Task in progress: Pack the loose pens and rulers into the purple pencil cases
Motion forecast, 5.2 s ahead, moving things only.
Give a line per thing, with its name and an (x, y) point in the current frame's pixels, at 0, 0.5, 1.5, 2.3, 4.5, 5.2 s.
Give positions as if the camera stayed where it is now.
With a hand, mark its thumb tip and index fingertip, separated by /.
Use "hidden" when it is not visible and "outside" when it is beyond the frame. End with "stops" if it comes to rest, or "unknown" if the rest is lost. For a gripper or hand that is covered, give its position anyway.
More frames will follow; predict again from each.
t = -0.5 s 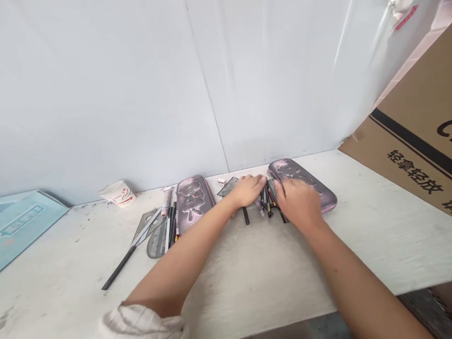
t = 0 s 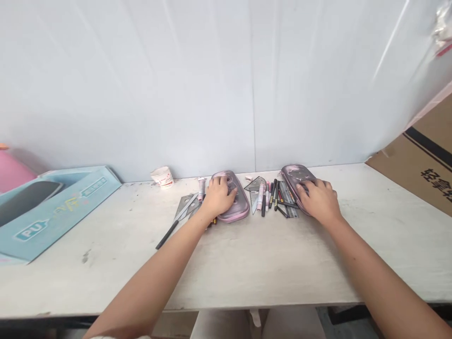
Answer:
purple embossed pencil case with pink lining: (231, 196) (235, 198) (209, 180) (221, 182) (224, 174) (238, 183)
dark purple pencil case: (302, 186) (312, 193) stops
left hand: (236, 189)/(229, 179) (238, 203)/(231, 190) (211, 193)/(211, 174) (219, 194)/(226, 178) (218, 183)/(221, 184) (230, 190)/(229, 189)
right hand: (299, 187)/(300, 186) (243, 201)/(246, 195) (253, 197)/(256, 187) (255, 195)/(253, 193) (262, 190)/(264, 193) (277, 180)/(275, 182)

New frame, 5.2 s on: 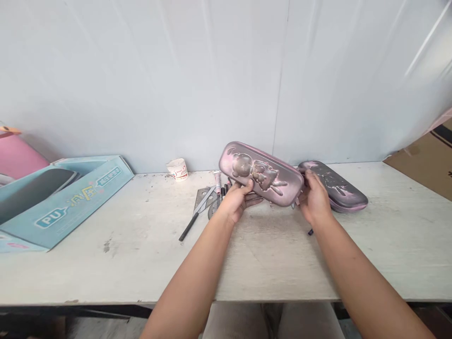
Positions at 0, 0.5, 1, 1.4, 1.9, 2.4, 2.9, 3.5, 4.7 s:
purple embossed pencil case with pink lining: (261, 174) (260, 179) (266, 188) (279, 191) (274, 192) (284, 195) stops
thick pink and white tube: (218, 182) (218, 182) (218, 182) (218, 182) (221, 182) (226, 182) (191, 204) hidden (218, 196)
flat black stick: (189, 226) (189, 226) (189, 226) (189, 226) (189, 226) (189, 226) (189, 226) (189, 226) (237, 180)
left hand: (255, 180)/(252, 180) (255, 176)/(241, 171) (246, 178)/(243, 171) (253, 194)/(251, 185) (225, 183)/(214, 180) (220, 180)/(224, 193) (183, 197)/(189, 205) (172, 171)/(177, 183) (217, 201)/(222, 194)
right hand: (307, 170)/(302, 173) (286, 185)/(286, 181) (288, 199)/(291, 200) (305, 202)/(311, 203) (287, 194)/(290, 192) (226, 170)/(227, 167) (179, 185)/(180, 189) (191, 175)/(192, 174) (237, 180)/(250, 170)

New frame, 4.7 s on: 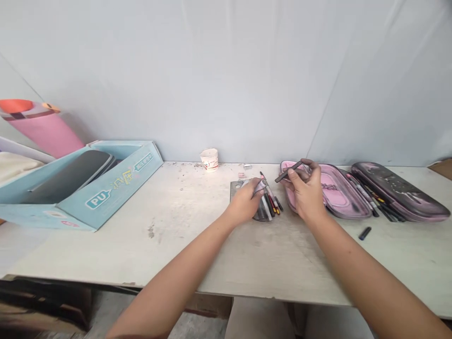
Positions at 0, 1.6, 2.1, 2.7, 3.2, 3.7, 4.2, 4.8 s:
thick pink and white tube: (258, 186) hidden (272, 188) (267, 191) (254, 184) (249, 193) (246, 192) (257, 184)
right hand: (292, 171)/(303, 163) (258, 165)/(258, 160) (279, 181)/(274, 178) (274, 187)/(265, 186) (285, 184)/(270, 190) (275, 191)/(268, 205) (274, 192)/(266, 205) (265, 195)/(268, 194)

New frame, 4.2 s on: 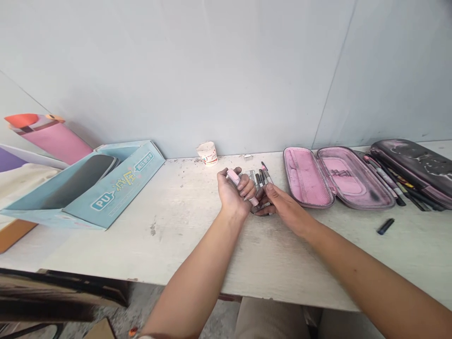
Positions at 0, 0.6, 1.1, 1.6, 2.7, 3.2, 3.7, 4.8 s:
thick pink and white tube: (242, 186) (254, 178) (363, 157) (354, 166) (363, 170) stops
flat black stick: hidden hidden hidden hidden (259, 177) (373, 174) (364, 172) hidden
pink and white fountain pen: (267, 175) (267, 175) (267, 175) (267, 175) (267, 175) (267, 175) (267, 175) (300, 188)
pink pen cap: hidden hidden (263, 164) (263, 164) (263, 164) (263, 164) (263, 164) (311, 165)
left hand: (228, 168)/(239, 173) (247, 163)/(254, 165) (363, 186)/(355, 169) (327, 176)/(327, 168) (271, 173)/(266, 170) (349, 161)/(341, 158) (353, 160)/(346, 159) (305, 184)/(307, 190)
right hand: (268, 186)/(261, 201) (259, 191)/(264, 188) (372, 167)/(375, 166) (361, 173)/(365, 171) (287, 201)/(289, 193) (369, 184)/(363, 183) (365, 181)/(371, 181) (323, 158)/(312, 147)

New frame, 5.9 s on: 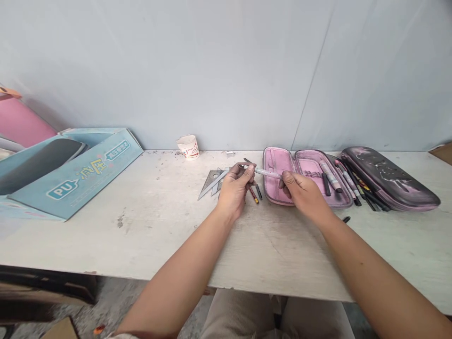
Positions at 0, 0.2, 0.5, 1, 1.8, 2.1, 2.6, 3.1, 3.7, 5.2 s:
pink and white fountain pen: (267, 173) (272, 171) (274, 172) (246, 173) (241, 173) (244, 171) (269, 185) (272, 183) (237, 165) (285, 185)
left hand: (256, 168)/(252, 167) (260, 170)/(256, 173) (263, 174)/(258, 175) (256, 166)/(253, 178) (245, 168)/(240, 171) (250, 170)/(246, 170) (273, 187)/(276, 183) (273, 189)/(280, 183) (242, 166)/(244, 163) (271, 191)/(275, 184)
right hand: (283, 175)/(281, 190) (286, 174)/(283, 168) (288, 174)/(286, 170) (294, 171)/(294, 168) (254, 189)/(258, 189) (260, 172)/(261, 172) (294, 169)/(295, 162) (276, 189)/(281, 165) (256, 186)/(258, 165) (306, 179)/(304, 188)

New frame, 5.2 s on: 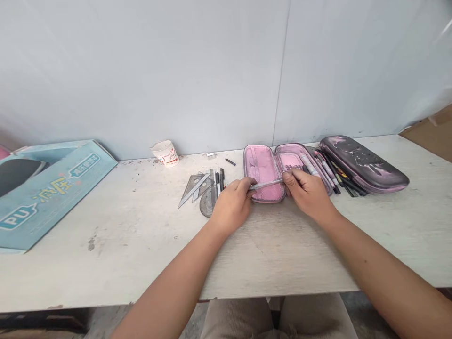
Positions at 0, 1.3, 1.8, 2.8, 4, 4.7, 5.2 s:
pink and white fountain pen: (266, 184) (263, 185) (264, 185) (241, 176) (247, 171) (250, 174) (265, 198)
pink pen cap: hidden hidden hidden hidden (283, 139) (262, 145) (271, 168)
left hand: (251, 192)/(256, 184) (246, 191)/(254, 182) (248, 192)/(255, 184) (249, 182)/(257, 174) (248, 182)/(246, 196) (251, 183)/(247, 199) (270, 193)/(267, 215)
right hand: (283, 177)/(283, 186) (278, 186)/(276, 185) (279, 185)/(276, 183) (267, 176)/(270, 194) (293, 117)/(285, 126) (269, 125)/(264, 136) (277, 153)/(267, 166)

